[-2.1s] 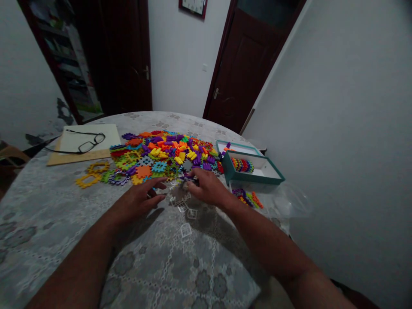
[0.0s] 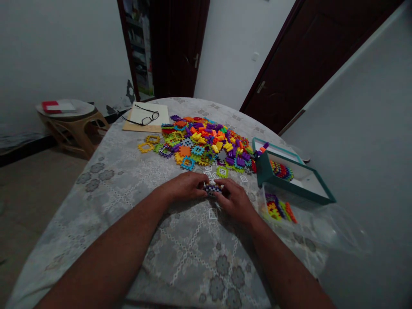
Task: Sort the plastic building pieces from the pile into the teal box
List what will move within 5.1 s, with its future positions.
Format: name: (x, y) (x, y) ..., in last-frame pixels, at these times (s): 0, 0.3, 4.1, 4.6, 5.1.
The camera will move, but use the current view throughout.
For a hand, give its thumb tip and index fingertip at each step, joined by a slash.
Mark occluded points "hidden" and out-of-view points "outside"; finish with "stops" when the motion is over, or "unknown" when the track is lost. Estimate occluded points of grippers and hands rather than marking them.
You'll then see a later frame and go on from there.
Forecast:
orange, yellow and blue gear pieces: (185, 153) (185, 153) (185, 153) (184, 153) (193, 167)
left hand: (205, 194)/(207, 191) (207, 193)/(207, 191) (193, 160)/(193, 156) (184, 161)/(179, 149) (192, 171)/(188, 163)

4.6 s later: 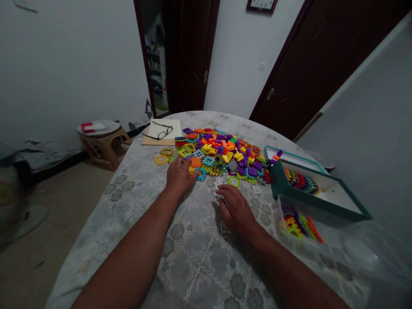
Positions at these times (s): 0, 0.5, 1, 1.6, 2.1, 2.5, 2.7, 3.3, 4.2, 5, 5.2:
orange, yellow and blue gear pieces: (196, 164) (204, 177) (218, 194) (220, 190) (215, 187) (215, 186) (217, 187) (220, 195) (220, 187) (224, 194) (226, 193)
left hand: (195, 171)/(191, 159) (203, 181)/(199, 173) (214, 195)/(219, 190) (215, 182)/(214, 180) (212, 181)/(214, 176) (212, 181)/(211, 177) (215, 186)/(216, 181) (216, 193)/(217, 188) (215, 184)/(214, 181) (220, 198)/(222, 191) (222, 200)/(222, 190)
right hand: (222, 200)/(215, 194) (224, 201)/(216, 195) (222, 199)/(220, 189) (227, 196)/(226, 183) (222, 199)/(221, 185) (223, 197)/(222, 191) (233, 191)/(230, 188) (231, 188)/(227, 201) (222, 201)/(225, 184) (229, 199)/(226, 192) (231, 198)/(227, 192)

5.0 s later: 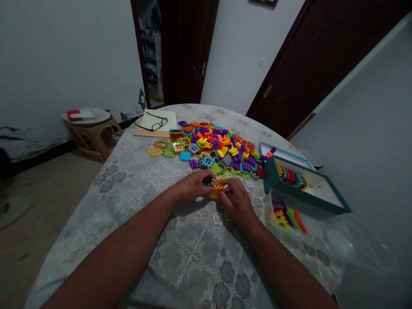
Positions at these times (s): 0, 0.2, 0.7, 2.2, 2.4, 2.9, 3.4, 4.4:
left hand: (213, 192)/(215, 184) (215, 193)/(216, 184) (219, 183)/(216, 187) (212, 197)/(215, 195) (214, 195)/(216, 194) (212, 195)/(217, 194) (214, 195)/(219, 191) (219, 194)/(221, 188)
right hand: (223, 192)/(220, 185) (224, 192)/(220, 186) (222, 194)/(218, 189) (228, 194)/(224, 192) (229, 196)/(227, 196) (229, 200)/(229, 201) (226, 197)/(223, 187) (218, 197)/(221, 196)

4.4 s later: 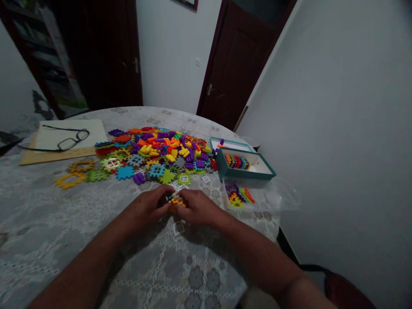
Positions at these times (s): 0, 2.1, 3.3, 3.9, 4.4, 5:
orange, yellow and blue gear pieces: (176, 202) hidden (250, 166) stops
left hand: (173, 205)/(176, 198) (169, 196)/(169, 195) (161, 189)/(162, 187) (129, 181)/(133, 171) (155, 191)/(155, 171) (165, 193)/(164, 177)

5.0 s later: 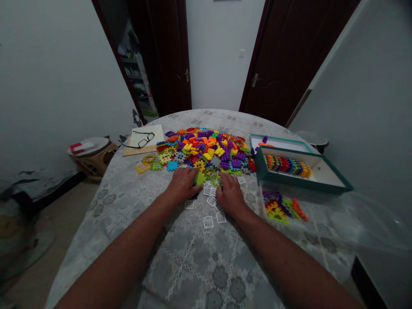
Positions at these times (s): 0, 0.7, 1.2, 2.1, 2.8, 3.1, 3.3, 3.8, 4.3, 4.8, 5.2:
lime green and blue gear pieces: (201, 178) (202, 180) (198, 188) (204, 189) (203, 193) (204, 193) (206, 192) (205, 196) (208, 195) (202, 203) (201, 201)
purple toothed frame piece: (190, 207) (190, 207) (190, 207) (190, 207) (190, 207) (190, 207) (190, 207) (190, 207) (190, 204) (195, 195) (199, 195)
left hand: (201, 186)/(201, 171) (195, 178)/(200, 171) (197, 186)/(204, 176) (188, 199)/(189, 182) (197, 197)/(205, 188) (201, 193)/(206, 182) (201, 195)/(205, 182) (202, 195)/(205, 182) (189, 215)/(197, 196) (191, 202)/(201, 193) (191, 202)/(205, 195)
right hand: (220, 187)/(217, 174) (214, 190)/(210, 174) (205, 195)/(195, 180) (210, 188)/(211, 186) (209, 193)/(206, 188) (209, 194)/(205, 185) (210, 197)/(207, 185) (210, 198)/(206, 189) (213, 195)/(214, 191) (207, 205)/(206, 200) (208, 203)/(205, 195)

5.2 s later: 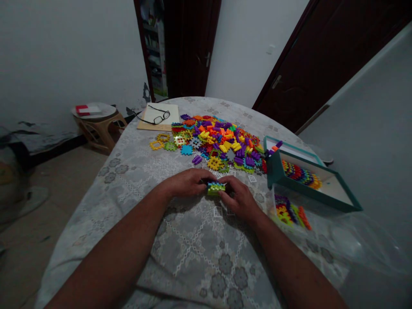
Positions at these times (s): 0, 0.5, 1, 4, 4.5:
lime green and blue gear pieces: (216, 189) (215, 190) (216, 187) (326, 182) (326, 183)
left hand: (205, 189)/(219, 184) (206, 197)/(218, 186) (210, 191)/(217, 187) (214, 185)/(216, 180) (206, 166)/(207, 165)
right hand: (221, 193)/(219, 184) (220, 193)/(217, 185) (219, 192)/(216, 185) (315, 173)/(323, 171) (318, 179)/(321, 180)

